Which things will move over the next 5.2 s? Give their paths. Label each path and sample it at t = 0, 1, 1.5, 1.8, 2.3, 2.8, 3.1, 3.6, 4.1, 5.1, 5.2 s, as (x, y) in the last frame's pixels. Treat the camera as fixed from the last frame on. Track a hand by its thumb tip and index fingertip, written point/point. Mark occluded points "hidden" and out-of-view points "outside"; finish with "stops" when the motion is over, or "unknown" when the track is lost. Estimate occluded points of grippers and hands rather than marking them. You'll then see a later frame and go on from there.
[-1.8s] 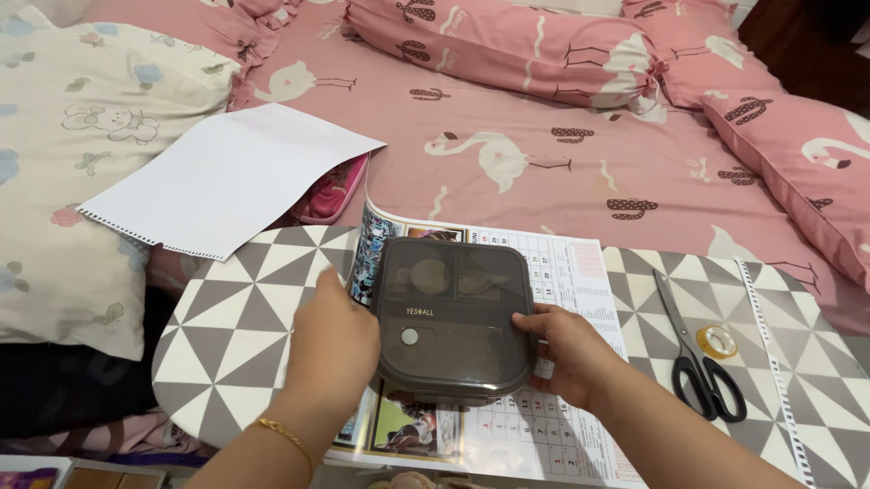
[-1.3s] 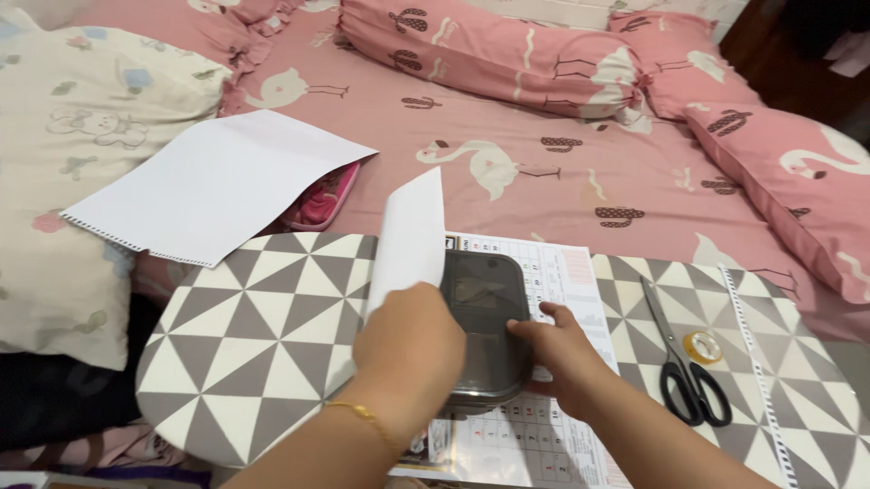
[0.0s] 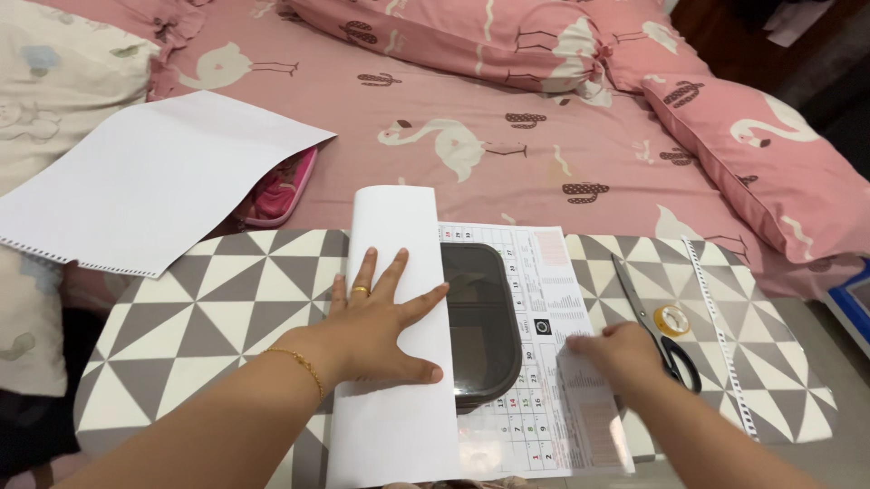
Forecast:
calendar sheet with printed front and white back: (449, 346) (439, 338) (441, 336) (437, 332) (444, 333) stops
left hand: (436, 386)/(443, 290) (434, 328)/(436, 304) (454, 304)/(412, 268) (453, 300)/(378, 241) (442, 295)/(419, 247) (456, 292)/(419, 246) (462, 294)/(419, 246) (456, 294)/(420, 244) (474, 304)/(422, 246) stops
right hand: (573, 345)/(591, 352) (450, 328)/(462, 323) (483, 323)/(532, 296) (471, 317)/(481, 309) (456, 329)/(477, 275) (449, 343)/(471, 277) (440, 373)/(472, 279) (442, 377)/(473, 276) (447, 372)/(480, 275) (477, 344)/(514, 298) (462, 362)/(518, 295)

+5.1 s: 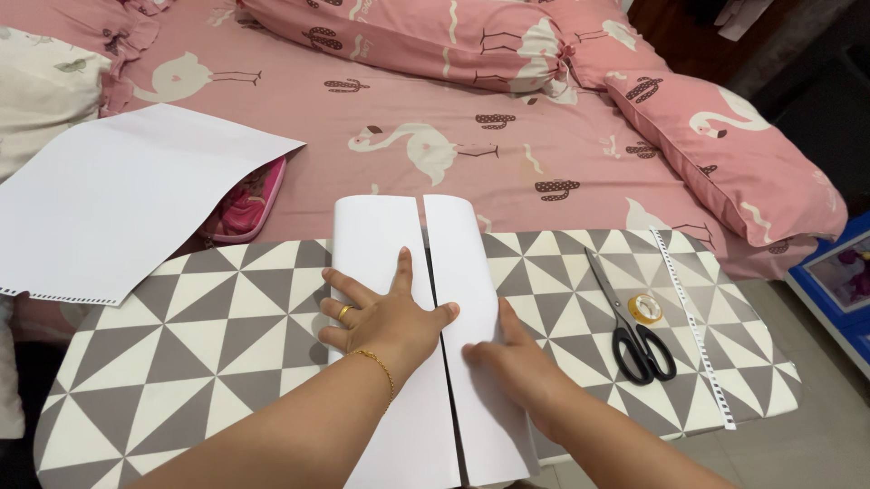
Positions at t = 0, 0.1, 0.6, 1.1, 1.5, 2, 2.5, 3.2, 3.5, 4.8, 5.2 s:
dark gray lunch box: hidden hidden (432, 334) (420, 339) (428, 323) (434, 327) (440, 325) (471, 308) (471, 308) hidden hidden
calendar sheet with printed front and white back: (432, 340) (433, 339) (454, 368) (407, 373) (401, 357) (409, 364) (462, 375) (455, 347) (450, 347) (434, 340) (434, 339)
left hand: (455, 313)/(404, 253) (456, 313)/(403, 254) (400, 289)/(306, 253) (251, 301)/(276, 306) (245, 327)/(270, 329) (253, 326)/(278, 326) (350, 266)/(350, 284) (414, 317)/(416, 295) (427, 347)/(424, 299) (432, 348)/(442, 289) (431, 347)/(449, 293)
right hand: (462, 352)/(496, 302) (447, 370)/(501, 299) (554, 350)/(613, 280) (485, 304)/(485, 328) (476, 368)/(449, 385) (477, 377)/(452, 384) (481, 363)/(516, 313) (448, 357)/(470, 367) (559, 294)/(560, 296) (452, 334)/(449, 331) (485, 312)/(481, 297)

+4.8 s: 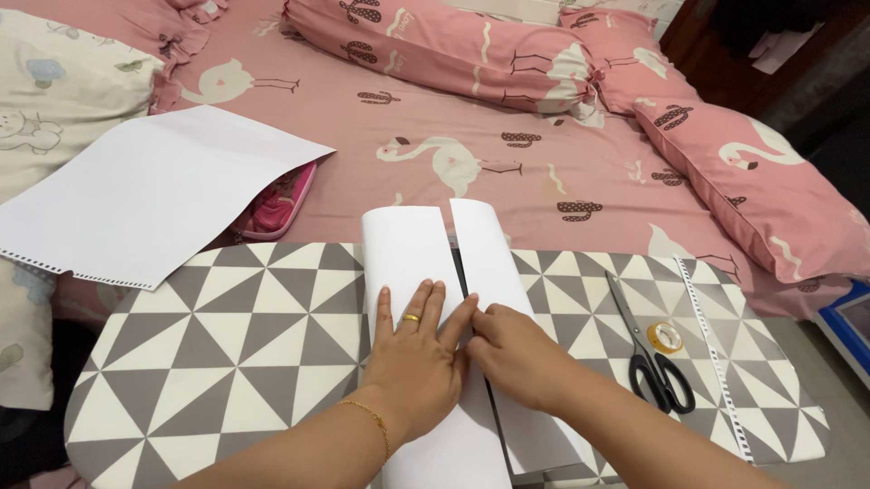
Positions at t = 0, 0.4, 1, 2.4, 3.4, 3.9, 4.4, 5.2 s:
left hand: (461, 349)/(473, 293) (460, 349)/(479, 298) (468, 353)/(474, 295) (469, 355)/(474, 305) (470, 356)/(486, 306) (468, 355)/(486, 305) (468, 358)/(484, 306) (453, 306)/(358, 267)
right hand: (480, 338)/(476, 336) (513, 319)/(509, 305) (494, 297)/(515, 265) (498, 310)/(518, 270) (483, 334)/(520, 273) (521, 305)/(519, 292) (498, 311)/(528, 277) (478, 339)/(511, 277)

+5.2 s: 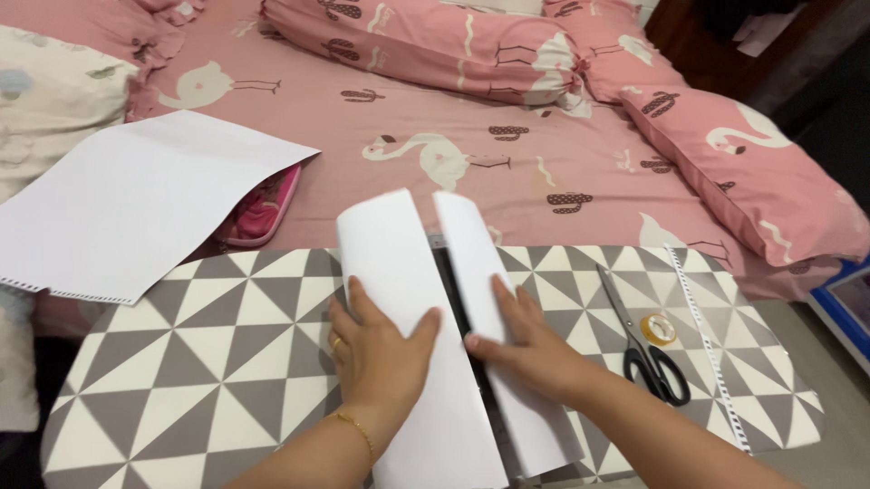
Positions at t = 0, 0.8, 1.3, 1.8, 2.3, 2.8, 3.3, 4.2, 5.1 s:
calendar sheet with printed front and white back: (451, 340) (483, 382) (438, 354) (438, 355) (438, 353) (440, 350) (441, 348) (450, 342) (451, 350)
left hand: (440, 311)/(344, 274) (369, 279)/(371, 299) (407, 301)/(413, 323) (440, 297)/(437, 322) (448, 322)/(436, 325) (451, 327)/(441, 331) (449, 336)/(436, 311) (478, 335)/(446, 313) (468, 340)/(453, 313)
right hand: (467, 344)/(500, 280) (543, 324)/(547, 319) (497, 346)/(507, 338) (477, 346)/(489, 344) (469, 347)/(463, 350) (477, 337)/(485, 327) (473, 331)/(506, 269) (455, 210)/(458, 218) (499, 349)/(512, 339)

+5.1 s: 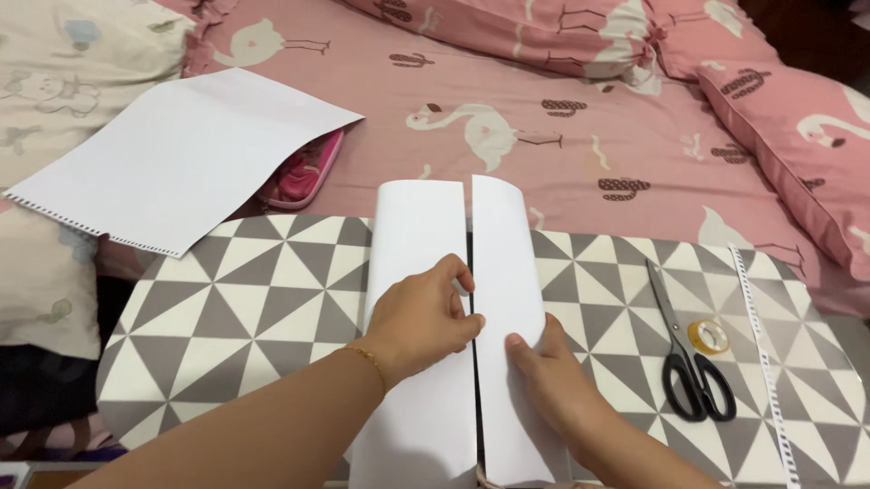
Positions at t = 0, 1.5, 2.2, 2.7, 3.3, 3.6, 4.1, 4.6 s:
calendar sheet with printed front and white back: (462, 333) (450, 321) (447, 323) (439, 320) (439, 305) (436, 306) (442, 315) (440, 320)
left hand: (478, 326)/(465, 296) (423, 300)/(363, 254) (453, 339)/(458, 278) (435, 232)/(431, 190) (429, 178)/(418, 176) (432, 176)/(416, 162) (428, 328)/(391, 262) (441, 332)/(439, 267)
right hand: (512, 336)/(529, 326) (415, 375)/(514, 288) (431, 394)/(468, 299) (455, 430)/(461, 300) (424, 411)/(474, 311) (402, 367)/(471, 308) (415, 379)/(484, 292) (453, 373)/(464, 301)

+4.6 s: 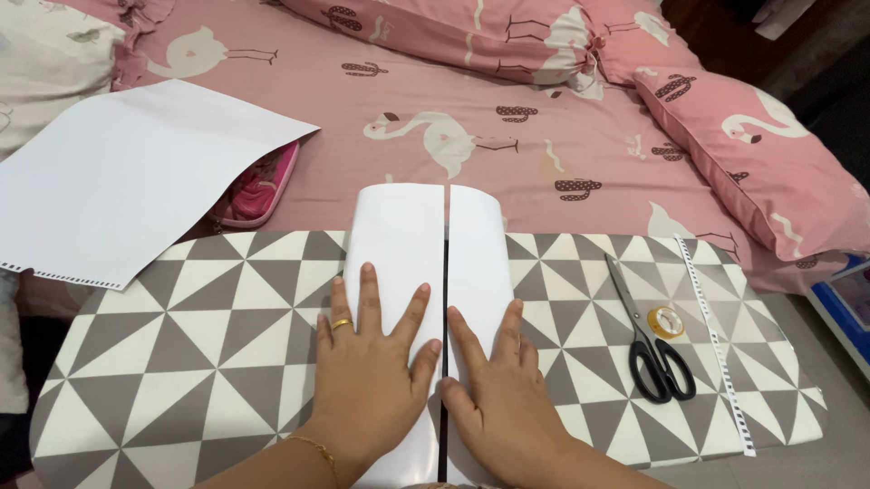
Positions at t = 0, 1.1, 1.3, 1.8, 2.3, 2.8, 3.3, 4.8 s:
small yellow tape roll: (665, 322) (670, 312) (671, 311) (538, 290) (481, 322) (485, 325) (476, 339) (469, 332)
left hand: (436, 345)/(429, 280) (466, 344)/(465, 290) (471, 342)/(468, 283) (468, 343)/(469, 288) (467, 352)/(470, 304) (462, 344)/(469, 319) (466, 343)/(466, 318) (474, 346)/(467, 300)
right hand: (449, 386)/(454, 312) (617, 317)/(627, 300) (651, 311)/(689, 308) (535, 314)/(553, 281) (472, 339)/(488, 314) (473, 337)/(480, 310) (483, 339)/(485, 337) (477, 313)/(474, 332)

